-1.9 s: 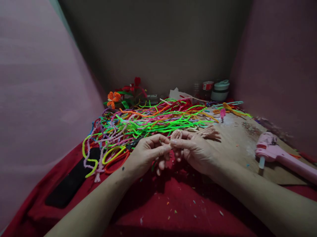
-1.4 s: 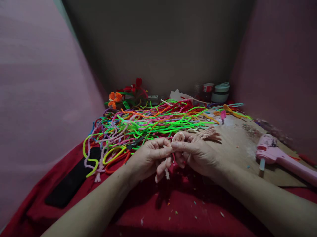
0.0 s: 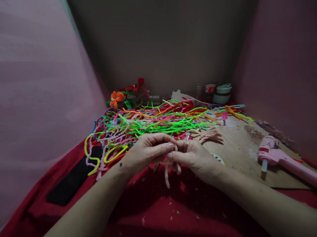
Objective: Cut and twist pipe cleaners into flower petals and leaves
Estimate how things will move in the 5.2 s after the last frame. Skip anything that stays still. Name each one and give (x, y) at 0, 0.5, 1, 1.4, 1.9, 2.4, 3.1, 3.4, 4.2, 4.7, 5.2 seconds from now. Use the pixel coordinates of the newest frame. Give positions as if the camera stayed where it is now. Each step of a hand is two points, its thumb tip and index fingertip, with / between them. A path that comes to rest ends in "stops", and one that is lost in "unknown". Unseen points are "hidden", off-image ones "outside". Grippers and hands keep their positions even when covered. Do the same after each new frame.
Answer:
beige pipe cleaner petal: (169, 162) (173, 162) (172, 156) (170, 149) (170, 142) (170, 144) (170, 146) (170, 150) (174, 139) (173, 142) (172, 142)
left hand: (174, 148)/(177, 145) (172, 148)/(174, 151) (172, 145)/(172, 152) (172, 142)/(170, 148) (174, 142)/(172, 147) (172, 147)/(172, 144) (171, 138)/(169, 146) (168, 139)/(169, 146) (169, 144)/(168, 152) (171, 141)/(170, 148) (173, 139)/(171, 150)
right hand: (166, 155)/(169, 162) (169, 162)/(174, 165) (167, 159)/(171, 162) (169, 153)/(177, 159) (171, 147)/(175, 152) (169, 149)/(174, 150) (167, 150)/(172, 156) (166, 149)/(174, 159) (172, 136)/(178, 150) (168, 145)/(176, 155) (169, 145)/(173, 156)

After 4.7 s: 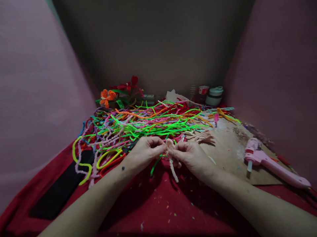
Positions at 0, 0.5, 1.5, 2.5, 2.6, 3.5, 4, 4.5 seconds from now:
beige pipe cleaner petal: (170, 147) (169, 147) (167, 152) (170, 147) (170, 146) (168, 155) (177, 142) (171, 145)
left hand: (169, 147)/(167, 153) (170, 145)/(169, 155) (167, 145)/(167, 155) (164, 153)/(164, 158) (167, 151)/(165, 155) (170, 145)/(168, 152) (175, 155)/(172, 152) (175, 151)/(170, 159)
right hand: (166, 151)/(173, 160) (166, 151)/(170, 161) (166, 165)/(169, 164) (168, 145)/(174, 160) (167, 146)/(174, 160) (164, 158)/(170, 166) (172, 148)/(172, 148) (173, 145)/(177, 149)

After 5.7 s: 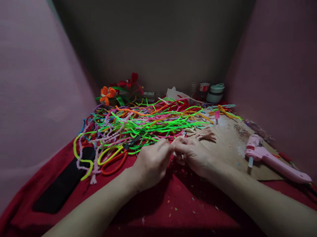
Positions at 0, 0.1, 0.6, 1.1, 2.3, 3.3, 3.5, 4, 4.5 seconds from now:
beige pipe cleaner petal: (175, 142) (174, 144) (172, 145) (171, 144) (174, 145) (202, 127) (200, 122) (200, 123) (201, 126)
left hand: (169, 155)/(175, 154) (167, 146)/(170, 146) (171, 149)/(169, 155) (173, 146)/(174, 158) (174, 149)/(169, 155) (199, 132)/(195, 137) (197, 131)/(192, 135) (199, 132)/(193, 136) (200, 134)/(195, 138)
right hand: (171, 147)/(177, 151) (172, 145)/(176, 150) (173, 145)/(175, 150) (173, 144)/(174, 150) (177, 138)/(177, 141) (156, 190)/(161, 186) (155, 186)/(161, 184) stops

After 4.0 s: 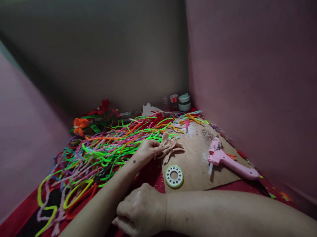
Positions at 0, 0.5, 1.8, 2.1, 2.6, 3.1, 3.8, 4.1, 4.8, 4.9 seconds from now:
beige pipe cleaner petal: (165, 140) (167, 142) (173, 146) stops
left hand: (165, 149)/(161, 154) (167, 150)/(165, 155) (133, 153)/(135, 145) (133, 156)/(136, 152) (132, 156)/(133, 155) (131, 156)/(133, 155) (124, 152)/(125, 153) (124, 152)/(124, 153) (124, 136)/(126, 138) (124, 134)/(125, 136)
right hand: (114, 226)/(124, 220) (115, 226)/(126, 220) (118, 223)/(127, 226) (118, 222)/(128, 228) (118, 222)/(128, 228) (117, 224)/(128, 230) (117, 225)/(128, 231) (117, 225)/(128, 230) (115, 225)/(130, 223) (117, 226)/(130, 223)

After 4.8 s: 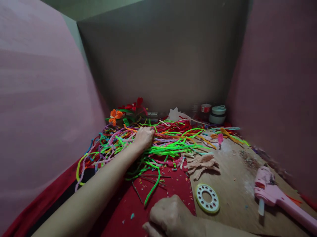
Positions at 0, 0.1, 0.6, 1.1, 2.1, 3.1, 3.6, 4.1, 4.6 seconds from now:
long orange pipe cleaner: (155, 134) (155, 134) (153, 136) (155, 135) (163, 132) (160, 142) (153, 140) (171, 154) (185, 169)
left hand: (153, 135)/(153, 136) (153, 132)/(152, 134) (149, 130)/(150, 130) (151, 133)/(153, 133) (162, 133)/(156, 138) (152, 148)/(152, 149) (145, 145)/(144, 151) (167, 164)/(160, 173) (181, 185)/(177, 193)
right hand: (145, 227)/(157, 230) (144, 228)/(156, 229) (145, 227)/(157, 230) (144, 228)/(156, 230) (144, 228)/(154, 228) (168, 148)/(167, 143) (172, 140)/(171, 134) (180, 134)/(179, 139) (199, 130)/(205, 132)

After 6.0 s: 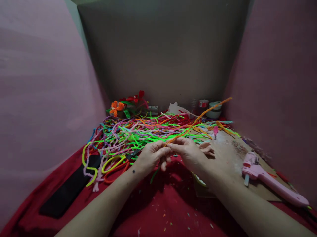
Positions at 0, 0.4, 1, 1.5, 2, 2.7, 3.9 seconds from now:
long orange pipe cleaner: (194, 123) (208, 124) (193, 129) (197, 128) (195, 128) (203, 132) (202, 135)
scissors with yellow and red handles: (119, 164) (119, 164) (119, 164) (119, 164) (119, 164) (121, 164) (145, 165)
left hand: (172, 148)/(171, 153) (172, 151)/(171, 155) (170, 149)/(174, 153) (169, 148)/(169, 152) (167, 149)/(169, 152) (117, 164)/(118, 167) (137, 176)/(139, 175)
right hand: (168, 146)/(167, 146) (169, 143)/(169, 146) (172, 139)/(173, 143) (170, 146)/(171, 145) (171, 146)/(173, 144) (174, 148)/(176, 145) (175, 148)/(176, 145)

